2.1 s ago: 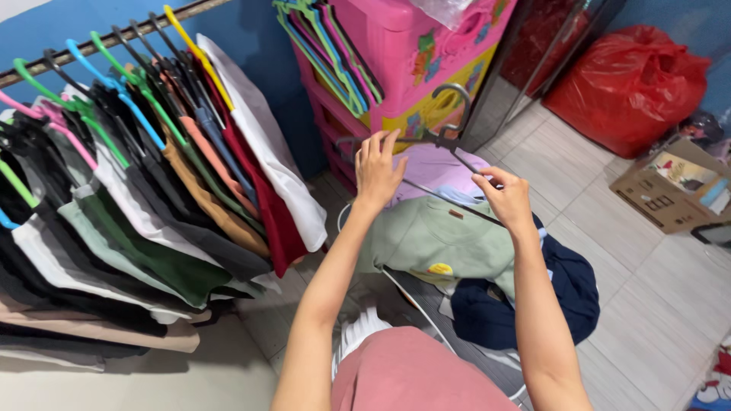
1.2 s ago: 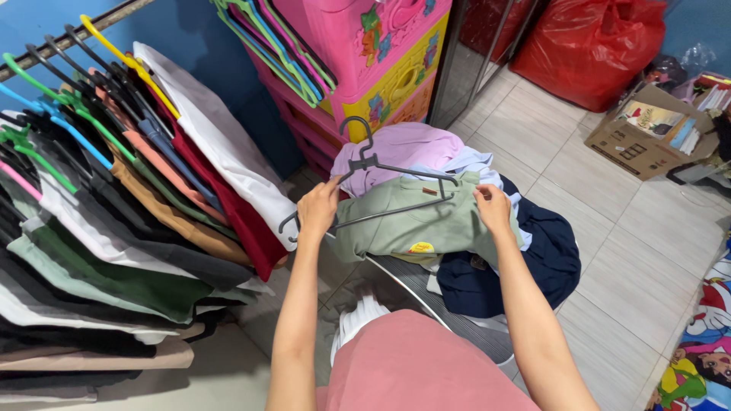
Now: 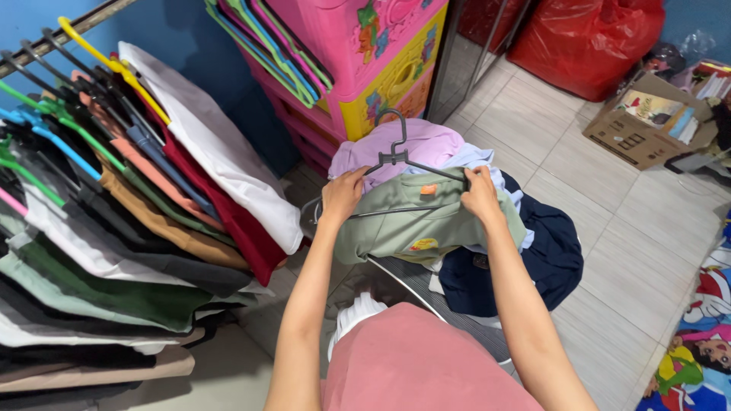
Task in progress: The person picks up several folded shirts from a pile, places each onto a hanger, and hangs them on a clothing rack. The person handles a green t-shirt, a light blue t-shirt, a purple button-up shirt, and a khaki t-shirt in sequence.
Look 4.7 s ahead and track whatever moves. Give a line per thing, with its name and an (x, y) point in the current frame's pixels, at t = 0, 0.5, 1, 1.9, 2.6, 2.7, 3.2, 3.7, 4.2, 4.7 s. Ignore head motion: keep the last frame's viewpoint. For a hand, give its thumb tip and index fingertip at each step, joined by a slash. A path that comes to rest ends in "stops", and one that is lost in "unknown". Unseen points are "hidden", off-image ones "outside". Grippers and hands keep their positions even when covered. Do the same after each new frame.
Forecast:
dark gray plastic hanger: (394, 161) (426, 145) (434, 142) (444, 127) (439, 119) (437, 119) (437, 98) (438, 116) (428, 122) (360, 76)
sage green printed t-shirt: (420, 220) (435, 212) (443, 204) (446, 201) (422, 190) (416, 189) (430, 189) (428, 204) (430, 218) (381, 195)
left hand: (362, 178)/(368, 168) (396, 163)/(400, 154) (397, 159)/(403, 145) (420, 192)/(413, 194) (326, 164)/(327, 151) (321, 159)/(321, 146) (350, 145)/(362, 113) (363, 149)/(360, 149) (351, 172)/(352, 143) (296, 214)/(244, 201)
right hand: (468, 193)/(466, 169) (457, 179)/(459, 148) (453, 148)/(448, 136) (454, 135)/(450, 119) (452, 127)/(445, 111) (454, 126)/(443, 112) (454, 102)/(441, 88) (452, 123)/(443, 107) (444, 127)/(434, 112) (381, 78)/(386, 87)

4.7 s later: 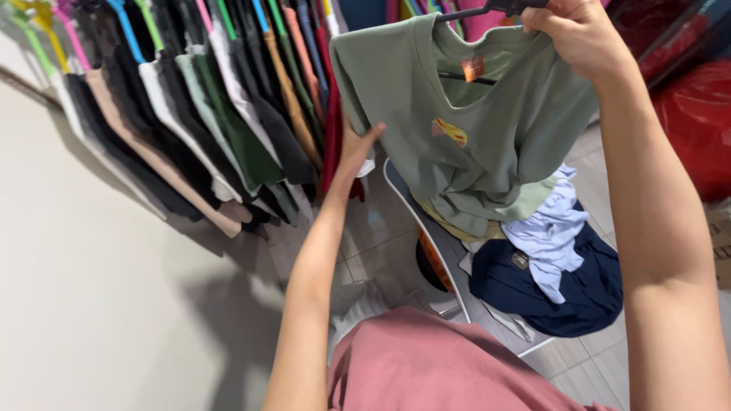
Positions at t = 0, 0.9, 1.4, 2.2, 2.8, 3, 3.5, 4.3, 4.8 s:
dark gray plastic hanger: (512, 6) outside (251, 17) (321, 61) (321, 69) (318, 67) (311, 64) (273, 75) (253, 76)
sage green printed t-shirt: (468, 131) (302, 133) (249, 153) (299, 144) (306, 157) (304, 157) (307, 153) (292, 158) (282, 157)
left hand: (384, 125)/(348, 97) (243, 155)/(237, 149) (170, 167)/(150, 159) (162, 119)/(172, 123) (208, 120)/(206, 127) (209, 114)/(208, 115) (237, 102)/(238, 99) (257, 80)/(261, 76) (240, 81)/(241, 78)
right hand: (529, 14)/(528, 25) (304, 5)/outside (268, 24)/(259, 13) (332, 64)/(327, 61) (331, 74)/(325, 69) (330, 71)/(325, 64) (323, 68)/(318, 57) (337, 74)/(333, 75) (359, 68)/(361, 63)

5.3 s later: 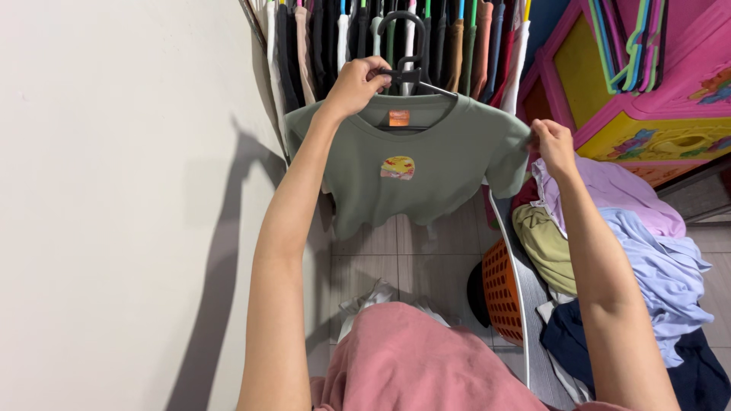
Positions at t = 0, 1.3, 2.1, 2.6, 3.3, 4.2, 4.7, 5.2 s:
dark gray plastic hanger: (403, 76) (432, 84) (496, 67) (485, 82) (518, 115) (629, 177) (607, 119) (585, 45)
sage green printed t-shirt: (402, 163) (413, 166) (443, 161) (431, 166) (465, 189) (542, 255) (534, 205) (525, 134)
left hand: (388, 77)/(389, 79) (418, 86)/(418, 86) (349, 117)/(347, 117) (331, 92)/(332, 92) (394, 127)/(384, 107) (535, 169)/(530, 152) (605, 127)/(610, 108) (588, 47)/(595, 26)
right hand: (536, 121)/(529, 130) (481, 112)/(480, 96) (538, 104)/(538, 93) (526, 119)/(525, 111) (561, 161)/(563, 153) (629, 259)/(627, 239) (583, 191)/(598, 160) (550, 132)/(568, 107)

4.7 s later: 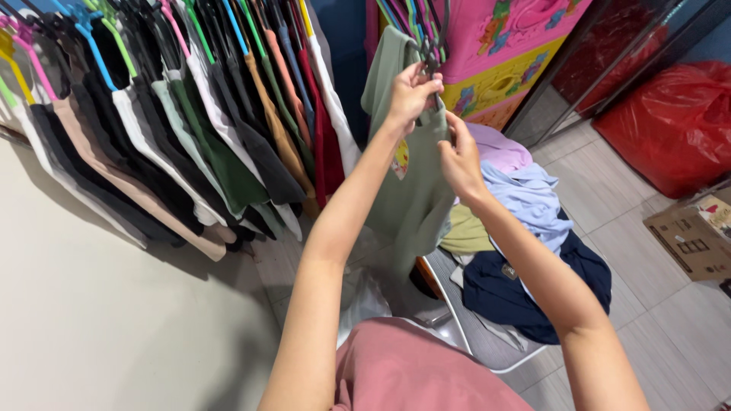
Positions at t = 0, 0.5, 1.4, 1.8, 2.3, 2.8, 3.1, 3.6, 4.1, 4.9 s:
dark gray plastic hanger: (432, 78) (393, 16) outside outside outside outside outside outside outside outside
sage green printed t-shirt: (413, 171) (382, 114) (347, 87) (346, 98) (344, 86) (371, 84) (361, 87) (351, 94) (352, 86) (338, 88)
left hand: (440, 82)/(437, 64) (399, 16)/outside (331, 3)/outside (326, 14)/(324, 2) (336, 84)/(335, 64) (322, 127)/(320, 123) (337, 142)/(336, 142) (335, 39)/(339, 24) (345, 7)/(347, 13) (319, 8)/(317, 9)
right hand: (441, 146)/(442, 115) (398, 103)/(401, 76) (342, 66)/(340, 41) (339, 72)/(338, 48) (346, 103)/(346, 90) (417, 87)/(420, 84) (375, 119)/(376, 107) (354, 92)/(368, 71) (342, 79)/(354, 60) (335, 85)/(337, 65)

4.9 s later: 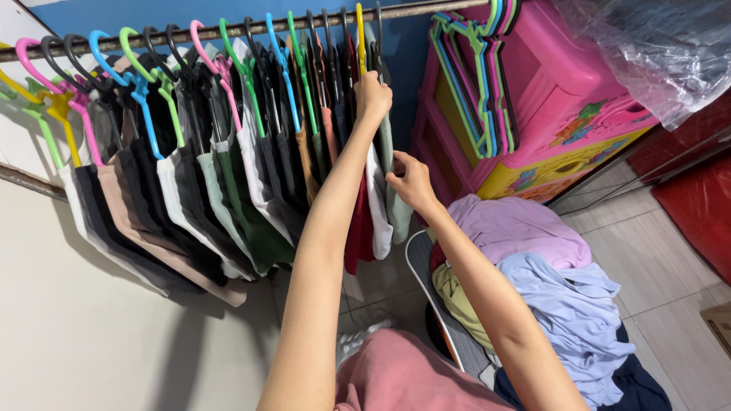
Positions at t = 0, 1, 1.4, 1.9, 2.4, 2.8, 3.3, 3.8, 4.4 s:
dark gray plastic hanger: (379, 63) (406, 61) stops
sage green printed t-shirt: (391, 166) (411, 143) stops
light blue t-shirt: (569, 314) (569, 314) (569, 314) (595, 328) (598, 339) (612, 355) (590, 355) (598, 394) (598, 351)
left hand: (382, 82)/(380, 82) (475, 208)/(476, 180) (518, 271)/(524, 247) (522, 284)/(530, 266) (519, 277)/(518, 271) (560, 328)/(559, 328) (570, 293)/(584, 290) (574, 330)/(593, 306) (612, 298)/(626, 297)
right hand: (390, 174)/(394, 150) (483, 237)/(489, 220) (531, 288)/(539, 276) (561, 328)/(571, 319) (548, 321)/(558, 314) (538, 317)/(580, 322) (620, 394)/(616, 375) outside (590, 365)/(603, 356)

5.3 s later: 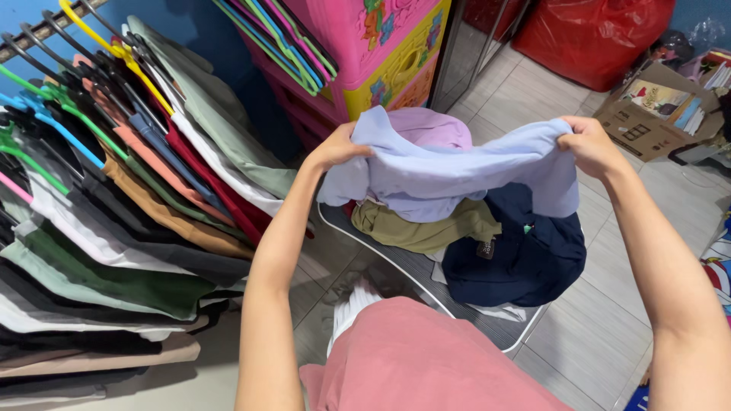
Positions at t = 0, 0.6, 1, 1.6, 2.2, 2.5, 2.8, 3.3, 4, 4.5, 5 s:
light blue t-shirt: (445, 171) (451, 190) (439, 192) (433, 198) (435, 181) (445, 171) (458, 160) (456, 157) (427, 157) (452, 152) (447, 167)
left hand: (371, 152)/(376, 134) (375, 161)/(379, 153) (386, 225)/(386, 221) (366, 197)/(365, 189) (383, 108)/(384, 100) (401, 94)/(401, 84) (409, 108)/(403, 100) (398, 107)/(395, 98) (359, 84)/(356, 77) (352, 93)/(348, 91) (366, 104)/(364, 102)
right hand: (560, 144)/(545, 133) (549, 176)/(545, 175) (492, 178)/(490, 172) (469, 155)/(469, 155) (526, 175)/(515, 176) (543, 173)/(536, 173) (580, 122)/(579, 123) (562, 116)/(566, 117) (549, 151)/(549, 147) (583, 115)/(585, 112) (557, 146)/(555, 147)

